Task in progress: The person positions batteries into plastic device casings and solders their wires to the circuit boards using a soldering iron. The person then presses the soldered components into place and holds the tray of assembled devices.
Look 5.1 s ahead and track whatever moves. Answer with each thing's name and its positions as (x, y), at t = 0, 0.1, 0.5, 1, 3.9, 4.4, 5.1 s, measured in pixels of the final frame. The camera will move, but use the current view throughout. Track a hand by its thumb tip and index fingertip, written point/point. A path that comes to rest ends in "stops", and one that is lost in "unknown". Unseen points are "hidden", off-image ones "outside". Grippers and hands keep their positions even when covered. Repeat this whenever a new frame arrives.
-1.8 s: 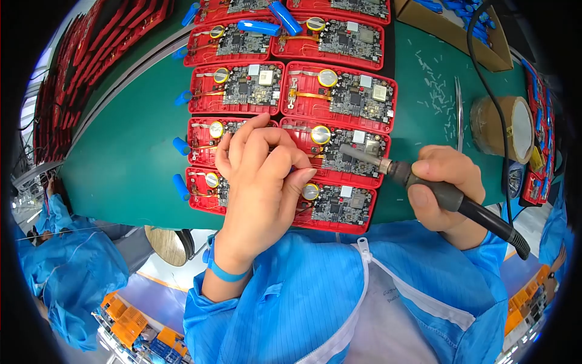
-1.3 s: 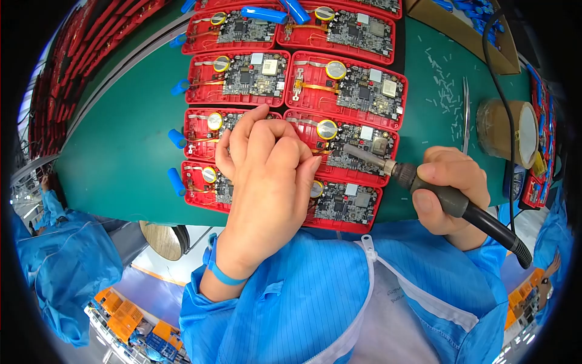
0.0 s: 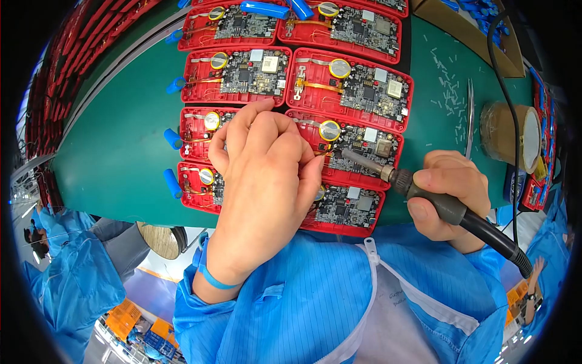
soldering iron: (436, 201) (435, 201) (431, 199) (441, 202) hidden hidden (556, 227)

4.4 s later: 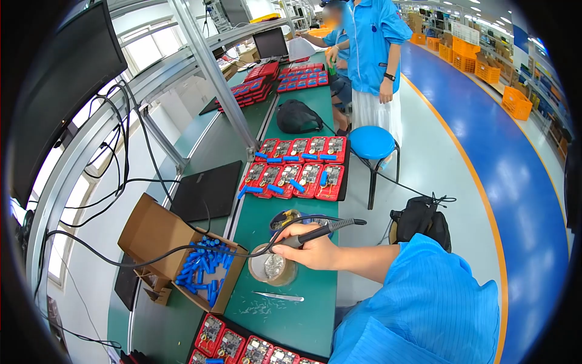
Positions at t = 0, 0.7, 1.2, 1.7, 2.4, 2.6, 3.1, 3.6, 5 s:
soldering iron: hidden (296, 230) (296, 215) (292, 230) (285, 258) (283, 266) (294, 273) (295, 268) (297, 282)
blue cylindrical battery: outside outside outside outside outside (239, 363) (274, 342) (288, 348) hidden

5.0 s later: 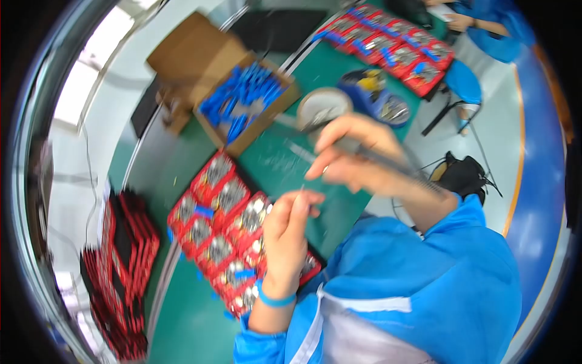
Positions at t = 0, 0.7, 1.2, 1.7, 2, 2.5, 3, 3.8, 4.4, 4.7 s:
soldering iron: (368, 153) (300, 187) (275, 210) (271, 213) (264, 218) (264, 219) (270, 225) (273, 233) (272, 187) (243, 194)
blue cylindrical battery: hidden hidden hidden hidden hidden (240, 266) (228, 284) (255, 275) (226, 259) (225, 253)
left hand: (304, 197)/(316, 200) (276, 226)/(293, 229) (282, 252)/(289, 248) (261, 252)/(259, 249) (246, 254)/(252, 249) (248, 252)/(250, 251) (231, 275)/(237, 277) (269, 268)/(268, 271) (236, 249)/(235, 250) (234, 243)/(233, 245)
right hand: (330, 168)/(324, 148) (282, 222)/(276, 193) (264, 241)/(257, 220) (256, 240)/(254, 217) (249, 244)/(244, 222) (252, 246)/(243, 226) (259, 242)/(250, 232) (278, 250)/(269, 251) (265, 201)/(255, 195) (252, 222)/(234, 192)

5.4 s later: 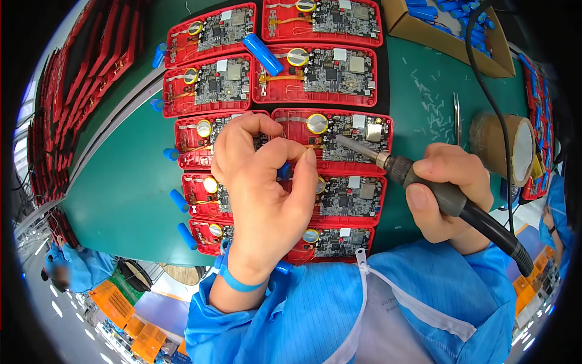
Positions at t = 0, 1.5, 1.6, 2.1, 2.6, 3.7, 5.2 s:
soldering iron: (436, 191) (424, 185) (425, 185) (425, 187) (427, 188) (449, 190) (430, 193)
blue cylindrical battery: (284, 170) (284, 169) (284, 170) (284, 168) (284, 168) (287, 168) (258, 136)
right hand: (408, 189)/(421, 165) (385, 189)/(403, 166) (385, 189)/(404, 165) (395, 188)/(406, 161) (393, 189)/(407, 161) (408, 193)/(431, 164) (400, 189)/(413, 167)

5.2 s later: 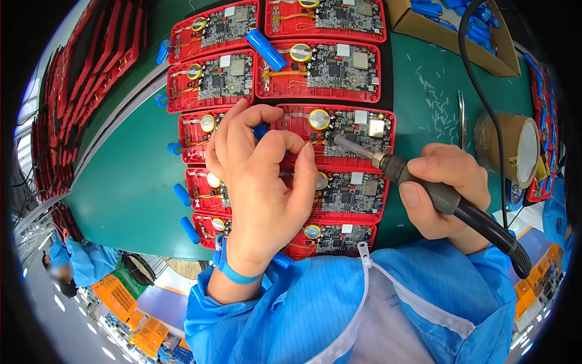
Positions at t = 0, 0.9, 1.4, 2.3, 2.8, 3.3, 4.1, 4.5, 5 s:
soldering iron: (432, 191) (428, 190) (430, 192) (480, 185) (499, 195) (515, 200) (531, 193) (518, 198) (499, 219)
blue cylindrical battery: (260, 131) (262, 132) (265, 132) (279, 130) (292, 143) hidden hidden (271, 204) (271, 204)
blue cylindrical battery: (266, 50) (266, 50) (266, 50) (266, 50) (266, 50) (266, 50) (266, 50) (264, 47) (294, 143)
left hand: (302, 153)/(299, 153) (303, 150)/(294, 151) (304, 150)/(298, 151) (307, 151)/(303, 155) (310, 152)/(305, 155) (361, 138)/(376, 128) (348, 114)/(369, 75) (279, 39)/(245, 34) (254, 157)/(232, 105)
right hand: (402, 186)/(415, 164) (398, 184)/(411, 162) (396, 185)/(410, 164) (440, 179)/(467, 157) (464, 173)/(493, 160) (489, 171)/(514, 164) (521, 163)/(539, 161) (490, 167)/(533, 165) (358, 253)/(480, 205)

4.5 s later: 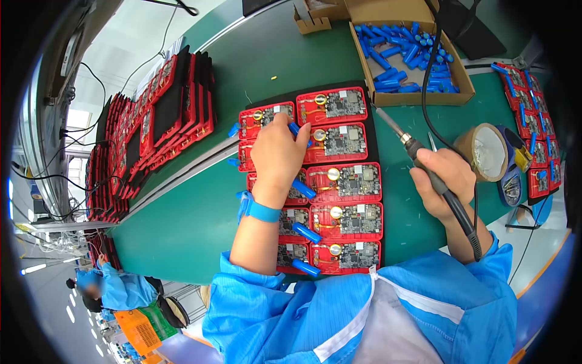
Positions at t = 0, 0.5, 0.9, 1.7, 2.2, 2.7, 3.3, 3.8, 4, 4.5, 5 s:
soldering iron: (432, 175) (369, 173) (359, 174) (367, 167) (368, 154) (371, 162) (377, 167) (367, 187) (405, 179) (391, 199) (424, 162)
blue cylindrical battery: (298, 133) (309, 175) (310, 198) (304, 199) (300, 200) (303, 199) (306, 197) (303, 198) (287, 200) (323, 213) (286, 180)
left hand: (305, 128)/(287, 126) (295, 176)/(288, 160) (306, 205)/(316, 194) (317, 190)/(327, 184) (329, 194)/(333, 186) (317, 179)/(325, 173) (325, 186)/(325, 185) (316, 183)/(317, 187) (303, 187)/(303, 193) (349, 211)/(347, 216) (304, 169)/(302, 173)
right hand: (411, 168)/(421, 151) (327, 198)/(336, 164) (332, 181)/(327, 164) (338, 175)/(336, 156) (334, 176)/(336, 148) (337, 170)/(340, 148) (337, 179)/(345, 155) (346, 188)/(348, 176) (368, 181)/(376, 168) (367, 209)/(368, 197) (406, 173)/(409, 157)

